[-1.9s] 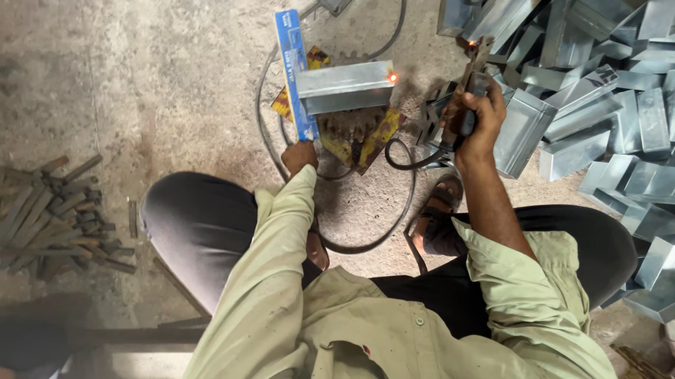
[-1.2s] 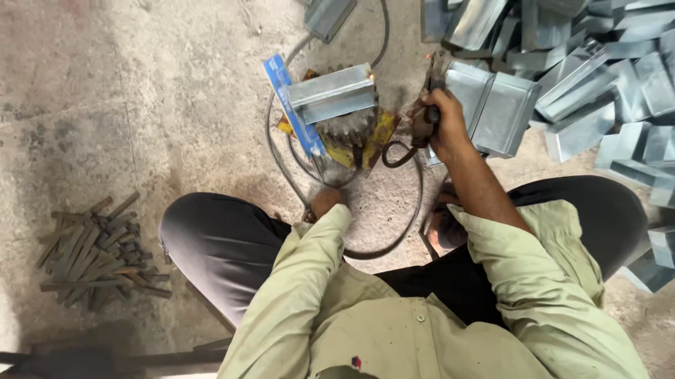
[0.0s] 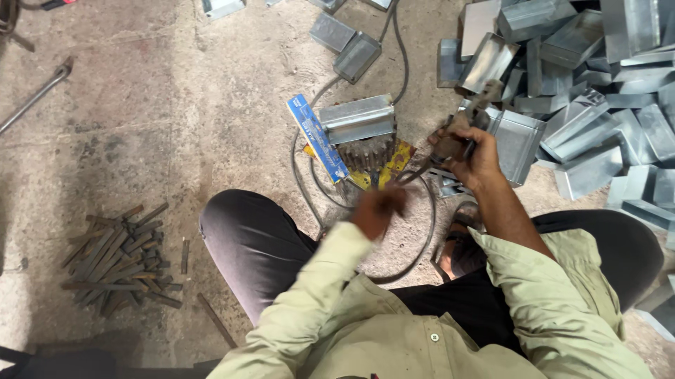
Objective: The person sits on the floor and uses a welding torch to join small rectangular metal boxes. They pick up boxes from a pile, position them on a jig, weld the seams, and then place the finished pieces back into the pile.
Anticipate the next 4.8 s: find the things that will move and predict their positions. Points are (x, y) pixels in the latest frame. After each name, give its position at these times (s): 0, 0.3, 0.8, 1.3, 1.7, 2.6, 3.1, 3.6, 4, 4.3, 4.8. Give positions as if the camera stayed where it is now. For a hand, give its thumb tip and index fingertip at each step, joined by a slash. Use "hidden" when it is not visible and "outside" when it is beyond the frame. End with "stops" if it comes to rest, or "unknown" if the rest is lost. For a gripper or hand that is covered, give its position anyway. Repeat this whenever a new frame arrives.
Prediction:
welding electrode holder: (465, 124) (459, 113) (460, 100) (440, 104) (441, 106) (436, 109) (437, 117) (408, 149) (399, 155) stops
thin welding rod: (355, 194) (391, 255) (365, 71) (344, 93) (341, 90) (334, 95) (342, 75) (342, 107) (335, 118) stops
left hand: (397, 197)/(407, 208) (381, 208)/(388, 205) (360, 90)/(364, 66) (363, 95)/(364, 80) (361, 91)/(361, 76) (358, 87)/(356, 70) (301, 75)/(292, 44) (141, 101)/(142, 85) (158, 86)/(165, 76) (162, 82)/(170, 70) (170, 81)/(158, 65)
right hand: (457, 132)/(445, 128) (443, 137)/(458, 109) (453, 119)/(468, 98) (439, 139)/(424, 122) (436, 134)/(430, 113) (429, 133)/(432, 105) (422, 142)/(435, 113) (400, 177)/(422, 123) (395, 182)/(408, 128) (396, 185)/(410, 133) (394, 181)/(406, 126)

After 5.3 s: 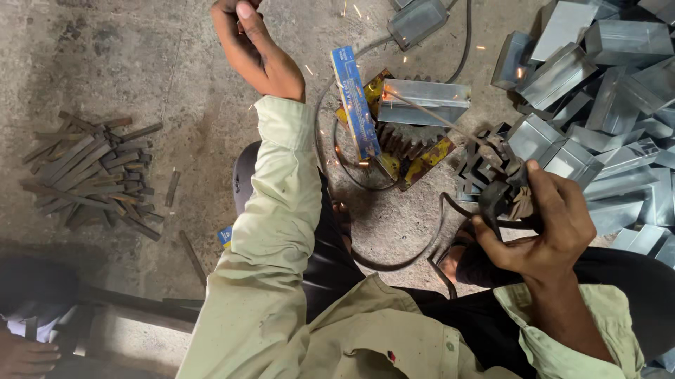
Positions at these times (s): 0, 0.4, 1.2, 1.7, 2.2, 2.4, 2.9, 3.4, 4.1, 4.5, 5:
welding electrode holder: (503, 187) (501, 187) (573, 137) (497, 211) (494, 190) (495, 194) (499, 193) (499, 194) (589, 172) outside outside
thin welding rod: (433, 116) (432, 119) (478, 91) (422, 125) (424, 123) (425, 124) (428, 126) (431, 128) (500, 71) outside (666, 65)
rectangular galvanized metal box: (424, 103) (424, 103) (424, 103) (424, 103) (424, 103) (424, 103) (424, 103) (424, 103) (424, 103) (425, 114) (420, 122)
left hand: (243, 14)/outside (247, 15)/(255, 1) (251, 14)/outside (256, 18)/(262, 6) (258, 11)/outside (259, 11)/outside (260, 8)/outside (263, 8)/outside (268, 20)/outside (420, 132)/(428, 112) (424, 100)/(422, 100)
right hand: (482, 212)/(534, 162) (480, 213)/(527, 160) (536, 177)/(587, 143) (471, 231)/(500, 194) (477, 219)/(517, 172) (477, 225)/(512, 178) (481, 220)/(524, 173) (479, 215)/(524, 173) (532, 202)/(620, 160) (645, 201)/outside (644, 211)/outside

